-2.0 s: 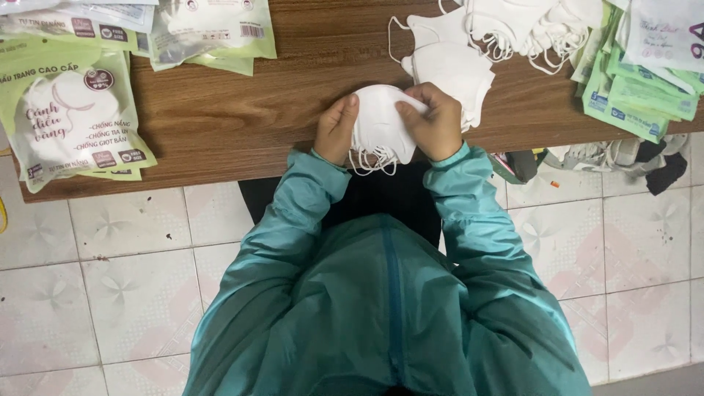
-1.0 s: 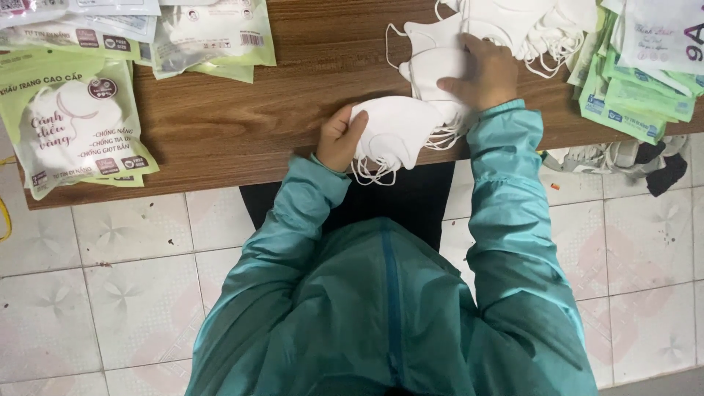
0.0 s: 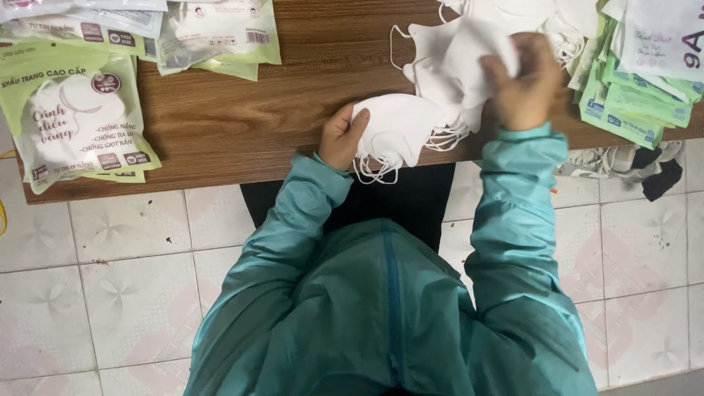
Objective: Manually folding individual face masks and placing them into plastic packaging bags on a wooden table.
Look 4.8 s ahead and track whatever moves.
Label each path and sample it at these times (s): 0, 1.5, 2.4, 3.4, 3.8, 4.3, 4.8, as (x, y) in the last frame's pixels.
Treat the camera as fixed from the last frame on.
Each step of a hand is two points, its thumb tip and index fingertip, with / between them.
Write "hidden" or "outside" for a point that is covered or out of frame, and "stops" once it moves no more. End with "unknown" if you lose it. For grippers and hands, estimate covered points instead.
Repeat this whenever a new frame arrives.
stack of white face masks: (393, 129) (379, 132) (389, 131) (383, 132) (381, 132) (390, 130) (389, 130)
white face mask: (480, 61) (379, 129) hidden hidden hidden hidden hidden
white face mask: (437, 80) (437, 80) (448, 84) (446, 96) (391, 131) hidden hidden
white face mask: hidden hidden hidden hidden (460, 93) (446, 95) (444, 95)
left hand: (366, 111)/(375, 105) (368, 113)/(344, 77) (370, 118)/(377, 111) stops
right hand: (485, 57)/(505, 46) (380, 120)/(390, 90) (445, 89)/(471, 38) (447, 91)/(465, 73) (384, 127)/(396, 104) (445, 103)/(472, 59) (446, 101)/(462, 82)

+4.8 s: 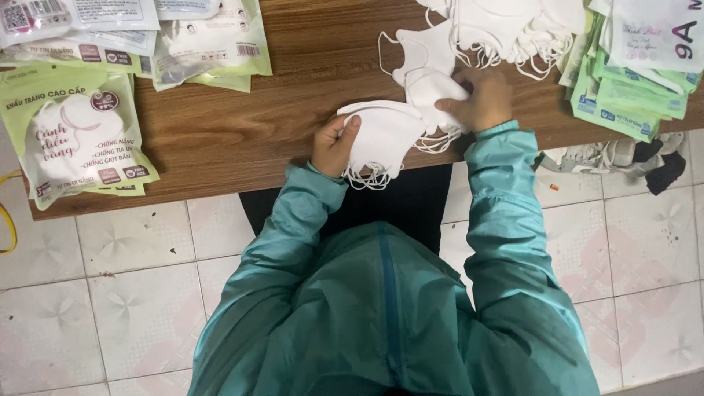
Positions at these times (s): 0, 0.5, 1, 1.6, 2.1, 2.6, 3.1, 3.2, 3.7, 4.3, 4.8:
white face mask: (436, 98) (456, 77) (470, 70) (386, 130) hidden hidden hidden hidden hidden hidden hidden
white face mask: hidden hidden hidden (458, 75) (447, 71) (451, 76) (450, 75) (449, 76) (464, 64) (385, 127) (386, 120)
left hand: (356, 120)/(365, 117) (358, 120)/(367, 118) (359, 121)/(368, 117) (347, 108)/(365, 120) (356, 118)/(366, 117) (356, 119)/(365, 116) (357, 120)/(367, 117) (357, 120)/(367, 117) (359, 120)/(368, 117) (352, 112)/(364, 111) (347, 105)/(365, 109)
right hand: (438, 104)/(453, 84) (481, 67)/(490, 49) (502, 54)/(506, 45) (401, 104)/(405, 93) (452, 74)/(460, 67) (449, 88)/(482, 52) (449, 89)/(472, 69) (451, 86)/(472, 66) (476, 62)/(490, 40) (390, 111)/(398, 95) (395, 104)/(400, 95)

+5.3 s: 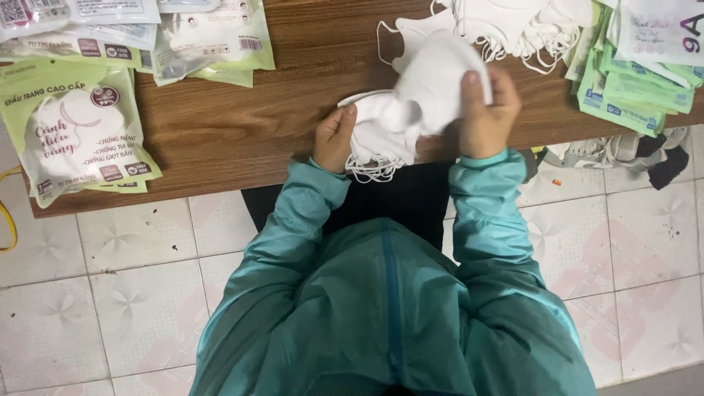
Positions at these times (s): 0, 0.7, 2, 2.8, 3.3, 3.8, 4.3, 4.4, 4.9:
stack of white face masks: (380, 134) (381, 131) (388, 132) (386, 131) (382, 136) (378, 138) (363, 137) (365, 141) (359, 136)
white face mask: (440, 81) (384, 129) hidden hidden hidden hidden hidden hidden hidden
white face mask: (420, 36) (420, 36) (438, 74) (453, 90) (388, 150) (377, 147) hidden hidden hidden
left hand: (352, 108)/(367, 109) (362, 114)/(367, 109) (364, 112)/(365, 107) (363, 112)/(366, 108) (364, 113)/(370, 112) (367, 115)/(367, 115) (347, 111)/(344, 102) (345, 115)/(338, 95) (310, 113)/(330, 93)
right hand: (467, 76)/(469, 71) (398, 109)/(401, 107) (448, 88)/(450, 62) (495, 71)/(498, 65) (383, 125)/(389, 113) (374, 114)/(378, 100) (385, 154)/(372, 111) (366, 152)/(370, 119) (359, 138)/(369, 103)

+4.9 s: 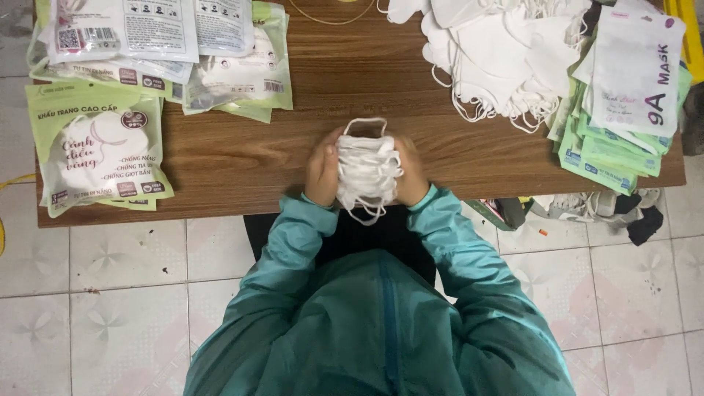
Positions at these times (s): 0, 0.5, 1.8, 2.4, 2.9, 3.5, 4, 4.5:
stack of white face masks: (366, 169) (371, 143) (376, 95) (369, 111) stops
left hand: (326, 145)/(344, 130) (334, 130)/(351, 125) (357, 78)/(347, 58) (362, 81)/(368, 83) (355, 81)/(370, 79) stops
right hand: (366, 172)/(378, 142) (371, 151)/(375, 137) (387, 97)/(399, 73) (414, 111)/(402, 100) (399, 115)/(397, 99) (405, 112)/(403, 97) (401, 114)/(398, 109) (400, 116)/(400, 99)

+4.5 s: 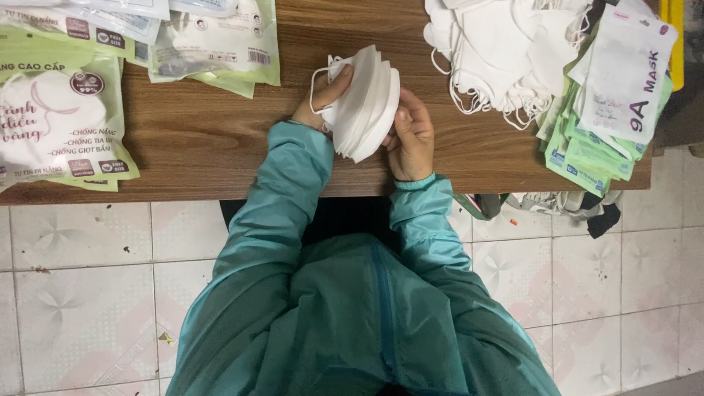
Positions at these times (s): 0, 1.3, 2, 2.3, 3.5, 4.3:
left hand: (350, 67)/(365, 66) (353, 70)/(365, 67) (361, 76)/(371, 81) (361, 77)/(372, 80) (364, 71)/(372, 82) (365, 70)/(372, 83)
right hand: (399, 111)/(400, 91) (385, 118)/(389, 101) (392, 114)/(388, 103) (394, 115)/(387, 103) (392, 112)/(388, 101) (389, 115)/(390, 95)

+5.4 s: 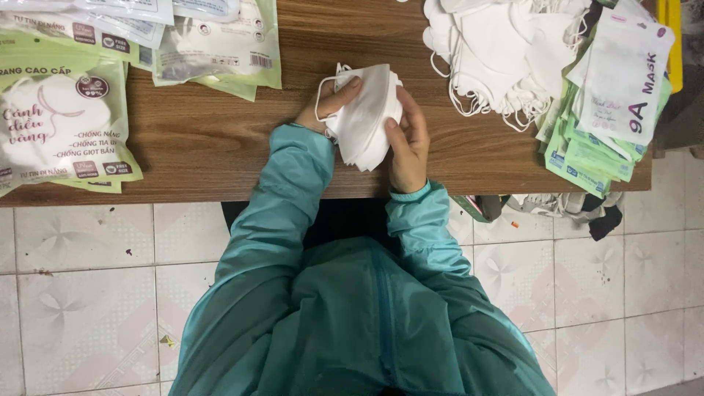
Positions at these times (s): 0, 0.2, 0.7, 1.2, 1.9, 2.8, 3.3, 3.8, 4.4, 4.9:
stack of white face masks: (366, 116) (366, 115) (366, 116) (366, 115) (366, 116) (398, 102) (392, 141) (374, 129) (360, 129) (365, 136)
white 9A MASK plastic bag: (625, 78) (625, 78) (625, 78) (625, 78) (625, 78) (625, 78) (625, 78) (625, 78) (615, 74) (616, 25)
left hand: (365, 76)/(372, 87) (366, 75)/(373, 88) (366, 76)/(372, 90) (366, 75)/(373, 87) (367, 79)/(376, 87) (392, 125)/(375, 81) (387, 155)/(378, 93) (365, 148)/(358, 132) (356, 144)/(340, 120) (356, 152)/(345, 129)
right hand: (390, 118)/(401, 89) (391, 119)/(400, 90) (390, 117)/(395, 94) (389, 120)/(398, 95) (382, 121)/(393, 100) (409, 116)/(421, 107) (390, 153)/(418, 113) (455, 125)/(462, 102) (572, 90)/(578, 93) (587, 84)/(591, 69)

